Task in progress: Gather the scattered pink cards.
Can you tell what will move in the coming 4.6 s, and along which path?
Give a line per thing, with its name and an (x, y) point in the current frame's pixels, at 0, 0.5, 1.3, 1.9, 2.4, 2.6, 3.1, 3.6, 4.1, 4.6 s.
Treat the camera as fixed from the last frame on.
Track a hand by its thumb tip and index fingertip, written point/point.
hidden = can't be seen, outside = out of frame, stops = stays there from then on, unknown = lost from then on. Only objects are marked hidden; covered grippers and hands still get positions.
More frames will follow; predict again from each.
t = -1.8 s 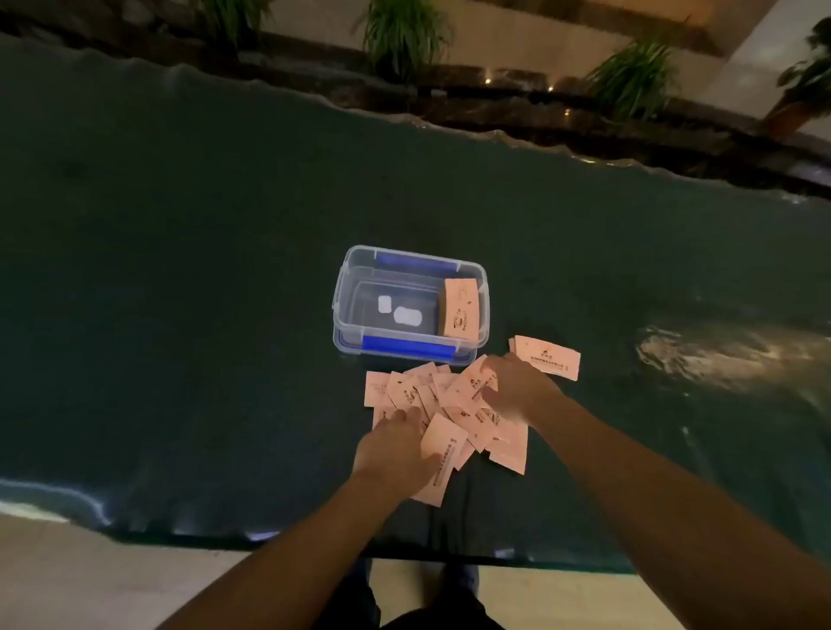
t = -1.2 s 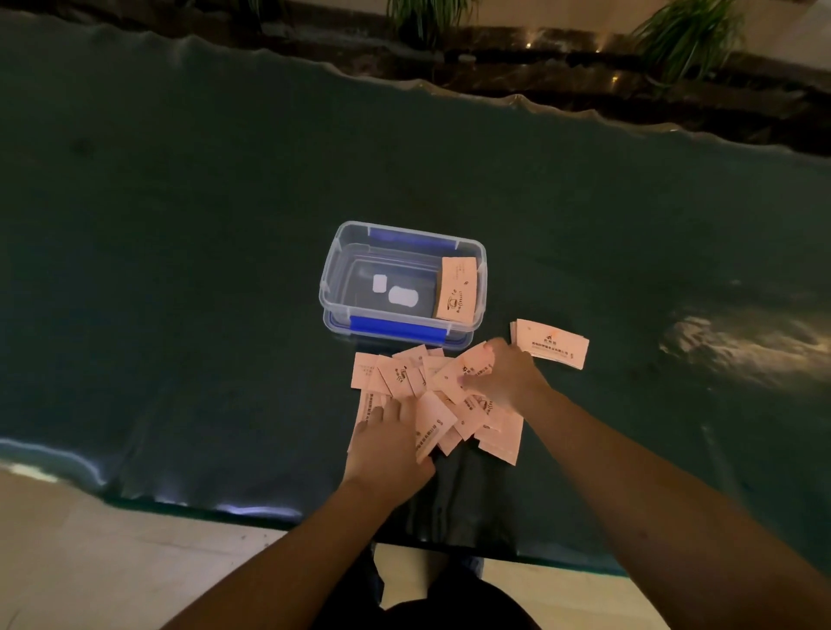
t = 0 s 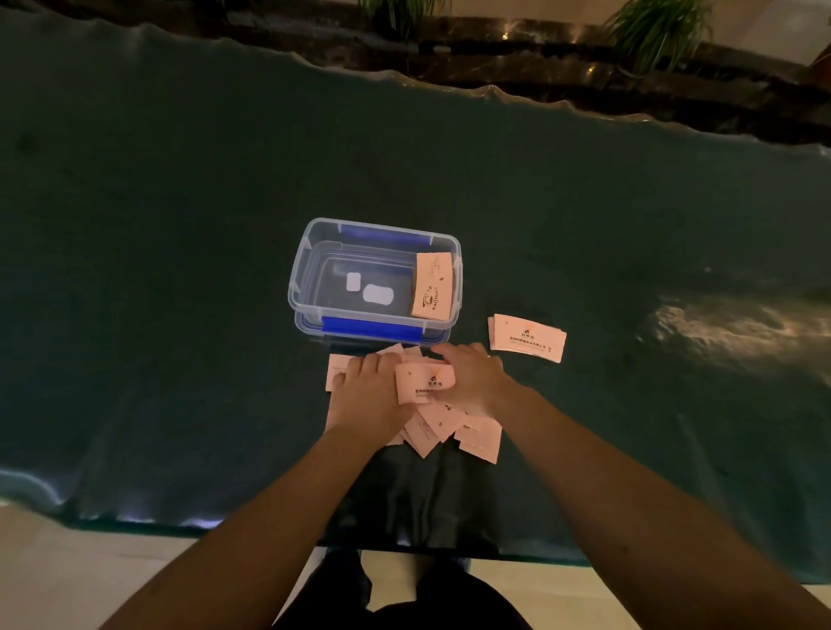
large bunch of pink cards: (427, 387) (496, 402) (516, 423) (522, 430) (536, 437) (542, 443) (532, 459) (504, 461) (527, 441) (492, 435)
left hand: (415, 395)/(398, 363) (453, 411)/(444, 366) (499, 475)/(497, 413) (497, 498)/(517, 430) (439, 478)/(478, 417) (452, 471)/(484, 416) (465, 460)/(462, 421) (470, 460)/(476, 444) (447, 480)/(462, 430) (423, 434)/(466, 404)
right hand: (424, 392)/(427, 347) (516, 388)/(515, 385) (534, 426)/(525, 415) (511, 430)/(525, 420) (529, 430)/(544, 420) (533, 434)/(544, 425) (523, 454)/(524, 446) (500, 451)/(507, 443) (526, 430)/(529, 415) (484, 433)/(479, 412)

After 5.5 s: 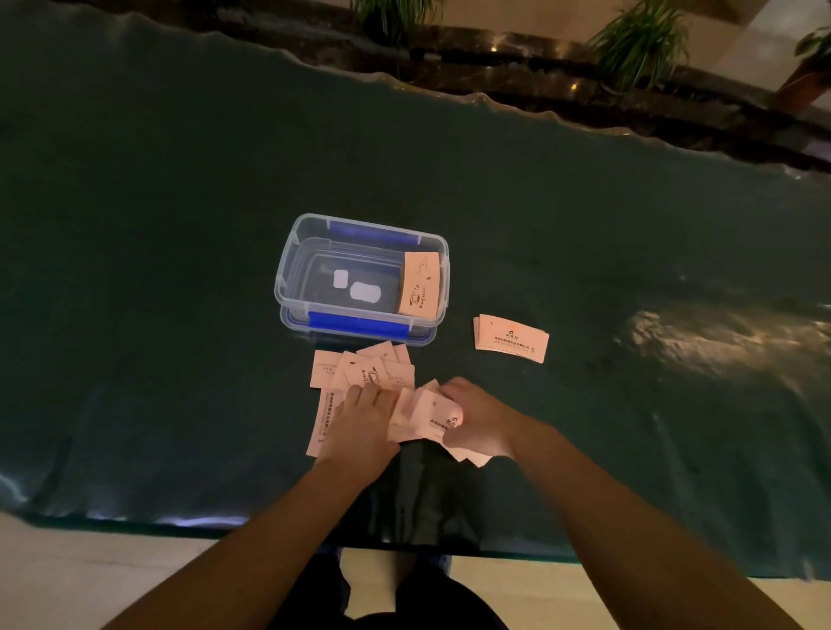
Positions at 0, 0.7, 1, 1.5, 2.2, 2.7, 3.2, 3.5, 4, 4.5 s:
large bunch of pink cards: (435, 418) (457, 429) (454, 422) (464, 418) (447, 423) (422, 423) (437, 423) (400, 408) (386, 417) (446, 421)
left hand: (401, 434)/(396, 391) (419, 434)/(399, 394) (418, 437)/(425, 417) (379, 429)/(396, 386) (373, 401)/(358, 362) (393, 392)/(399, 386) (364, 419)/(346, 408) (349, 416)/(318, 404) (363, 422)/(352, 400) (367, 415)/(363, 393)
right hand: (443, 440)/(428, 400) (457, 428)/(464, 404) (456, 420)/(459, 398) (465, 413)/(464, 388) (449, 423)/(444, 401) (429, 430)/(416, 402) (430, 422)/(441, 383) (396, 409)/(403, 379) (374, 428)/(382, 390) (443, 417)/(445, 388)

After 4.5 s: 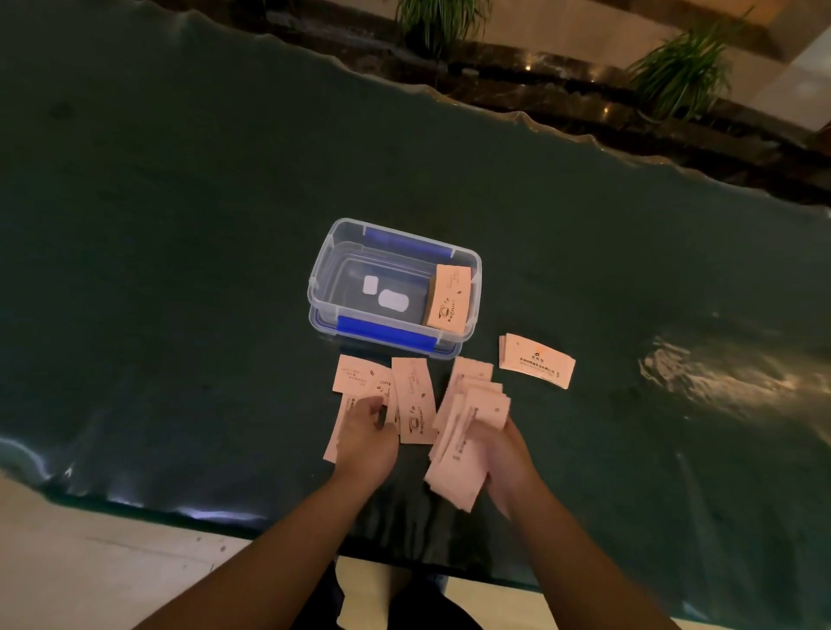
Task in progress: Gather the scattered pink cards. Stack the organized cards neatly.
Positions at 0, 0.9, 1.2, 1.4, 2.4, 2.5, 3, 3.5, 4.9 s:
large bunch of pink cards: (465, 438) (437, 429) (407, 409) (406, 414) (392, 434) (392, 435) (433, 407) (512, 382) (548, 358)
left hand: (387, 424)/(383, 401) (389, 429)/(385, 405) (352, 423)/(335, 400) (347, 410)/(340, 399) (393, 399)/(383, 397) (399, 406)/(386, 399) (427, 394)/(438, 381) (518, 380)/(497, 349) (543, 337)/(504, 345)
right hand: (463, 434)/(467, 404) (425, 427)/(434, 392) (394, 411)/(399, 370) (391, 414)/(401, 376) (396, 430)/(391, 399) (398, 430)/(392, 400) (452, 389)/(443, 384) (559, 402)/(557, 387) (569, 354)/(578, 351)

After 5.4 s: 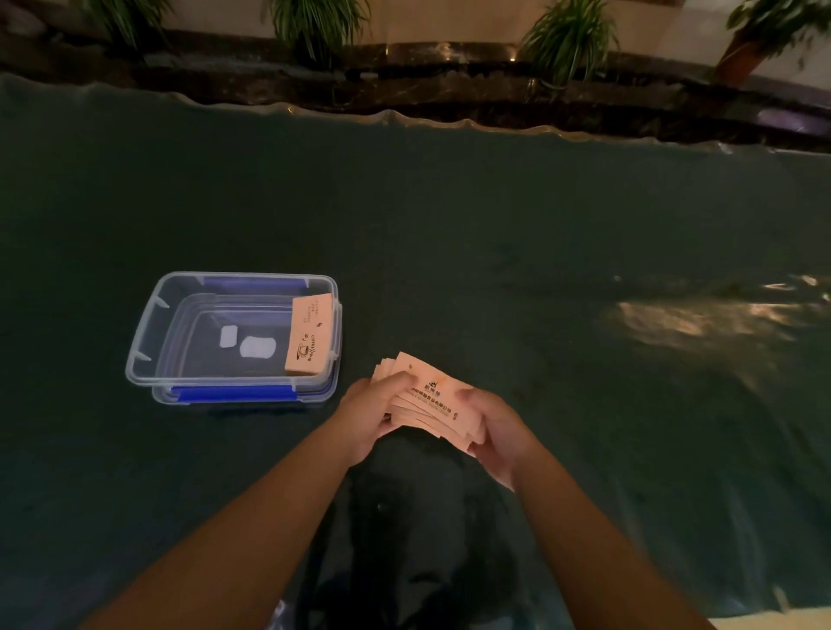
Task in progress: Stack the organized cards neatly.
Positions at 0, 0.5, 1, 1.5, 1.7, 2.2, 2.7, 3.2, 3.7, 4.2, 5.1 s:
large bunch of pink cards: (430, 400) (411, 455) (362, 453) (336, 468) (337, 460) (336, 469) (333, 469) (336, 465) (331, 456) (328, 453) (332, 468)
left hand: (415, 383)/(405, 387) (421, 456)/(421, 439) (362, 521)/(365, 432) (351, 526)/(329, 405) (355, 515)/(329, 399) (347, 532)/(326, 404) (348, 525)/(330, 408) (349, 510)/(343, 425) (345, 505)/(337, 428) (322, 503)/(334, 441) (317, 516)/(291, 418)
right hand: (457, 400)/(451, 401) (417, 494)/(413, 456) (346, 512)/(370, 431) (304, 531)/(354, 415) (313, 527)/(358, 405) (316, 528)/(357, 404) (324, 524)/(345, 401) (305, 522)/(367, 397) (318, 517)/(337, 424) (326, 515)/(350, 449) (341, 512)/(376, 422)

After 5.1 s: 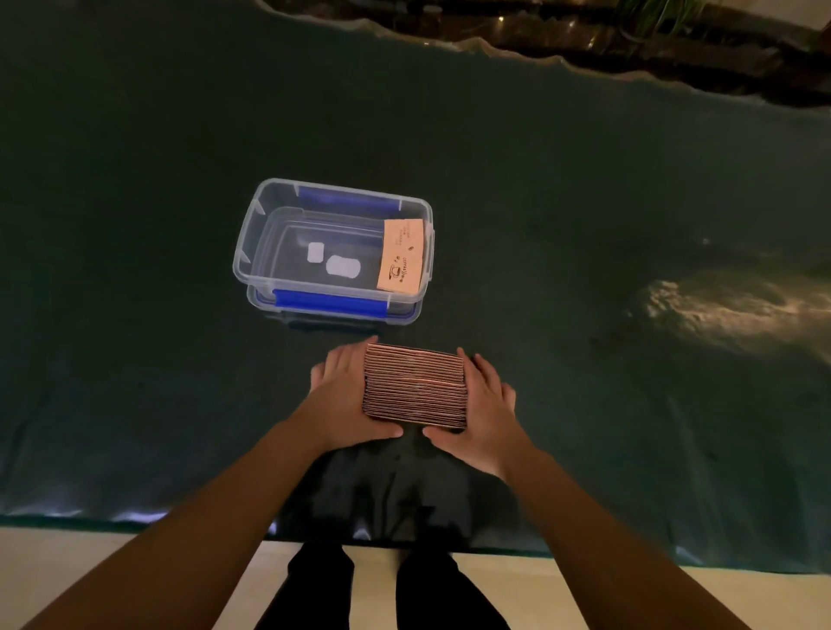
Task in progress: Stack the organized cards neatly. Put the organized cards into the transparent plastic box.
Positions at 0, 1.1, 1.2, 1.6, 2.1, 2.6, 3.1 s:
large bunch of pink cards: (415, 386) (429, 379) (429, 378) (427, 368) (372, 275) (322, 212) (328, 241)
left hand: (403, 426)/(377, 335) (419, 412)/(391, 340) (420, 413)/(392, 340) (412, 412)/(400, 339) (362, 297)/(354, 245) (308, 207)/(310, 194) (320, 217)/(326, 222)
right hand: (424, 426)/(457, 350) (437, 416)/(468, 357) (437, 416)/(465, 359) (427, 416)/(457, 354) (364, 329)/(408, 280) (325, 210)/(339, 200) (330, 232)/(334, 239)

